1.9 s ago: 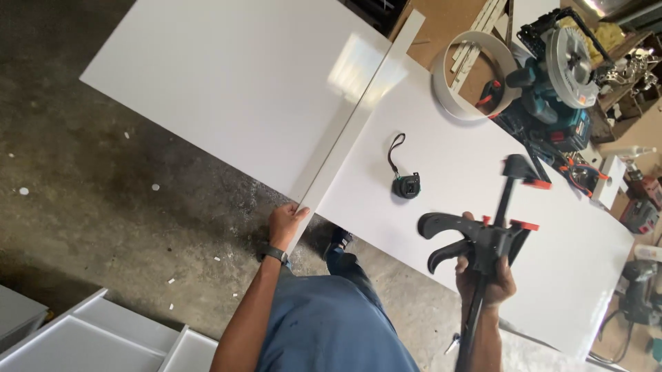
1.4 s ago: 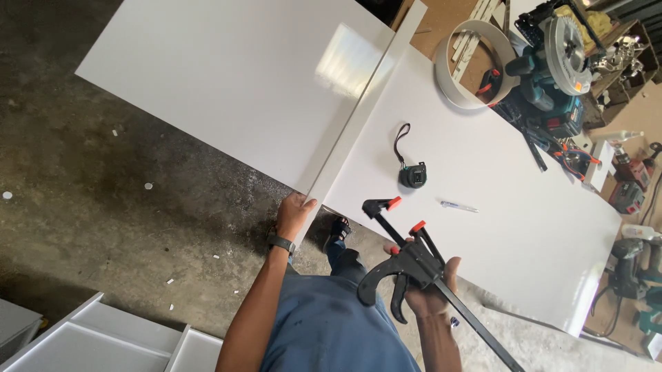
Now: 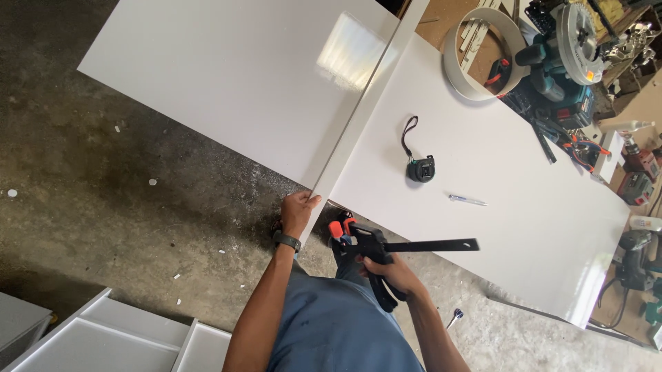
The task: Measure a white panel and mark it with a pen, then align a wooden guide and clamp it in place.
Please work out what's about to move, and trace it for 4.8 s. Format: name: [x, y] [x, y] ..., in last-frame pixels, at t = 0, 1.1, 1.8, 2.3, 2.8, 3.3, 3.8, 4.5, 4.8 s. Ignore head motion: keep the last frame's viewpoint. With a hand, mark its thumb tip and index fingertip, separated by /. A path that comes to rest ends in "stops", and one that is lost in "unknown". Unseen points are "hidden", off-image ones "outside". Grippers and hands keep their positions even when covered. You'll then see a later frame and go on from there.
black bar clamp with orange pads: [371, 248] [349, 225] [342, 218] [342, 218] [340, 217] [339, 217] [340, 218] [348, 224] [362, 241]
long white wooden guide strip: [364, 112] [355, 113] [361, 116] [362, 115] [365, 117] [365, 117] [360, 118] [355, 121] [357, 116]
left hand: [318, 198]/[316, 197] [322, 196]/[318, 200] [325, 197]/[309, 207] [323, 200]/[317, 207] [324, 202]/[317, 209] [322, 204]/[317, 209] [322, 206]/[319, 207] [324, 206]/[317, 208] [290, 210]/[289, 210]
right hand: [364, 261]/[359, 258] [340, 239]/[342, 240] [329, 230]/[333, 233] [329, 233]/[335, 222] [332, 233]/[335, 215] [333, 233]/[336, 218] [332, 235]/[337, 218] [344, 242]/[344, 222] [361, 262]/[357, 235]

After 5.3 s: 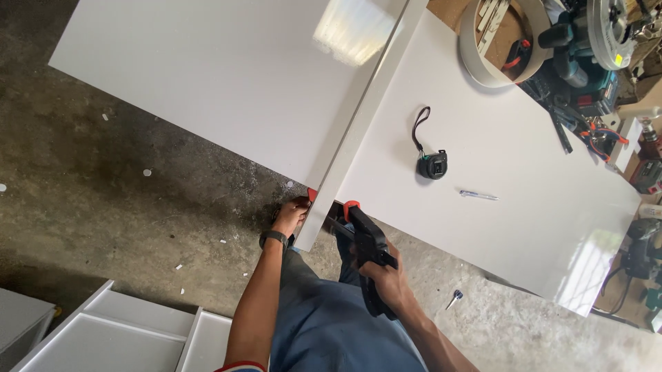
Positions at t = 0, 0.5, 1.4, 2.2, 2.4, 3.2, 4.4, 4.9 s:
black bar clamp with orange pads: [368, 241] [347, 219] [342, 211] [340, 210] [340, 210] [340, 207] stops
left hand: [309, 205]/[312, 205] [311, 194]/[312, 204] [327, 195]/[325, 201] [323, 192]/[322, 197] [322, 193]/[320, 199] [326, 193]/[320, 194] stops
right hand: [364, 271]/[359, 244] [342, 242]/[342, 216] [335, 231]/[338, 215] [332, 230]/[337, 210] [333, 230]/[337, 207] [335, 229]/[336, 209] [336, 223]/[338, 209] [337, 223]/[338, 202]

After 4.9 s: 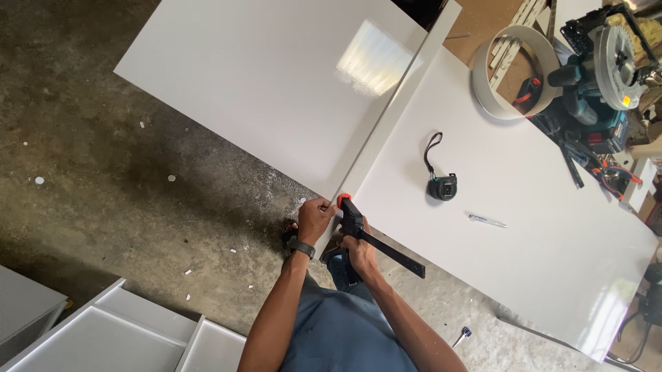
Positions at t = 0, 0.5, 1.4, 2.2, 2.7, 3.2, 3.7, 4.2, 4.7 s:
right hand: [346, 239]/[348, 219] [346, 240]/[349, 218] [345, 239]/[348, 221] [333, 242]/[337, 248] [332, 243]/[340, 254] [334, 241]/[338, 240] [334, 241]/[342, 246] [334, 236]/[344, 246] [335, 233]/[347, 236]

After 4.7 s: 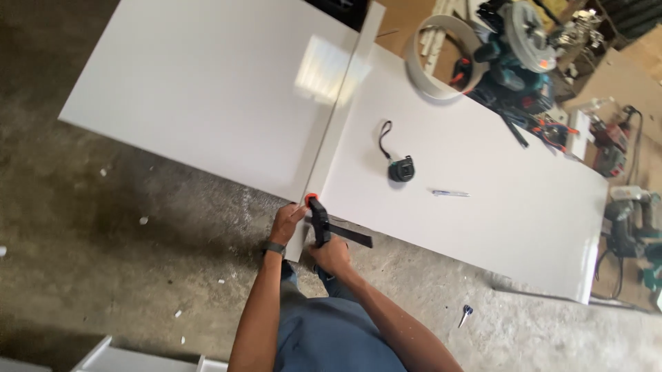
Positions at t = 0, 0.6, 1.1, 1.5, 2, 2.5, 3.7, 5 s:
long white wooden guide strip: [334, 131] [337, 131] [339, 129] [358, 113] [358, 113] [358, 113] [358, 113] [362, 74]
black tape measure with wrist strap: [401, 169] [401, 169] [401, 169] [437, 151] [504, 143] [496, 131] stops
white and blue pen: [450, 192] [450, 192] [450, 192] [450, 192] [450, 192] [453, 192] [506, 81] [359, 90]
left hand: [306, 208]/[297, 219] [297, 209]/[300, 215] [287, 206]/[290, 211] [277, 208]/[275, 205] [244, 194]/[235, 193] [302, 161]/[295, 150] [337, 19]/[342, 10] outside/[276, 12]
right hand: [311, 247]/[323, 247] [302, 255]/[319, 245] [401, 188]/[432, 161] [432, 160]/[444, 139] [479, 160]/[505, 140] [456, 196]/[458, 194] [506, 82]/[509, 97] [349, 81]/[380, 80]

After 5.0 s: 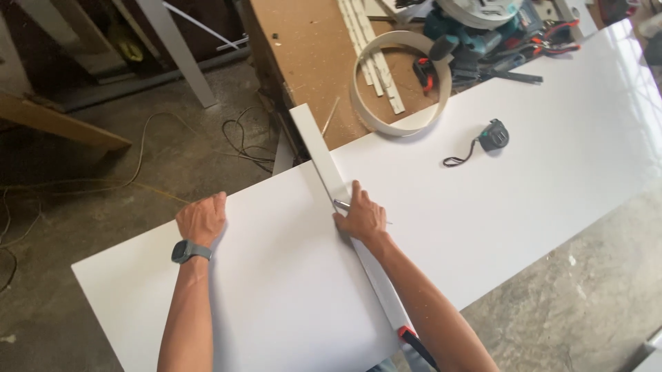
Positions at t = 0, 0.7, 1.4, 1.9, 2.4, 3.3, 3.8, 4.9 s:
black bar clamp with orange pads: [416, 345] [416, 345] [416, 345] [416, 345] [416, 345] [449, 340] [428, 329] [440, 328]
long white wooden guide strip: [352, 227] [364, 225] [356, 230] [368, 269] [473, 333] [473, 333] [473, 333] [436, 368]
white and blue pen: [344, 207] [356, 206] [351, 206] [342, 225] outside [445, 317] [427, 306] hidden
left hand: [220, 194]/[217, 215] [324, 155]/[315, 174] [250, 190]/[242, 220] [233, 203]/[221, 226] [210, 229]/[200, 247] [365, 339]/[376, 327] [369, 315]/[380, 304] [409, 317]/[412, 316]
right hand: [335, 220]/[356, 188] [349, 221]/[360, 184] [344, 227]/[353, 187] [332, 246]/[344, 201] outside [436, 319]/[444, 339] [425, 313]/[425, 330] [455, 345]/[436, 335]

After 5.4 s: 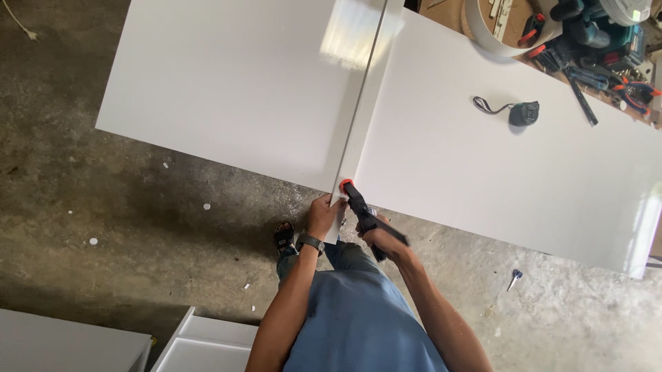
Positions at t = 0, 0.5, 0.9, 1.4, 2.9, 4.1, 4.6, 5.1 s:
black bar clamp with orange pads: [363, 214] [361, 212] [361, 210] [364, 212] [380, 221] [364, 229] [361, 224] [360, 224]
long white wooden guide strip: [364, 105] [361, 110] [362, 111] [370, 115] [396, 140] [361, 153] [359, 142] [361, 140]
left hand: [345, 198]/[346, 200] [348, 203]/[347, 205] [351, 202]/[352, 199] [350, 202]/[350, 201] [334, 204]/[324, 213] [348, 209]/[348, 210] stops

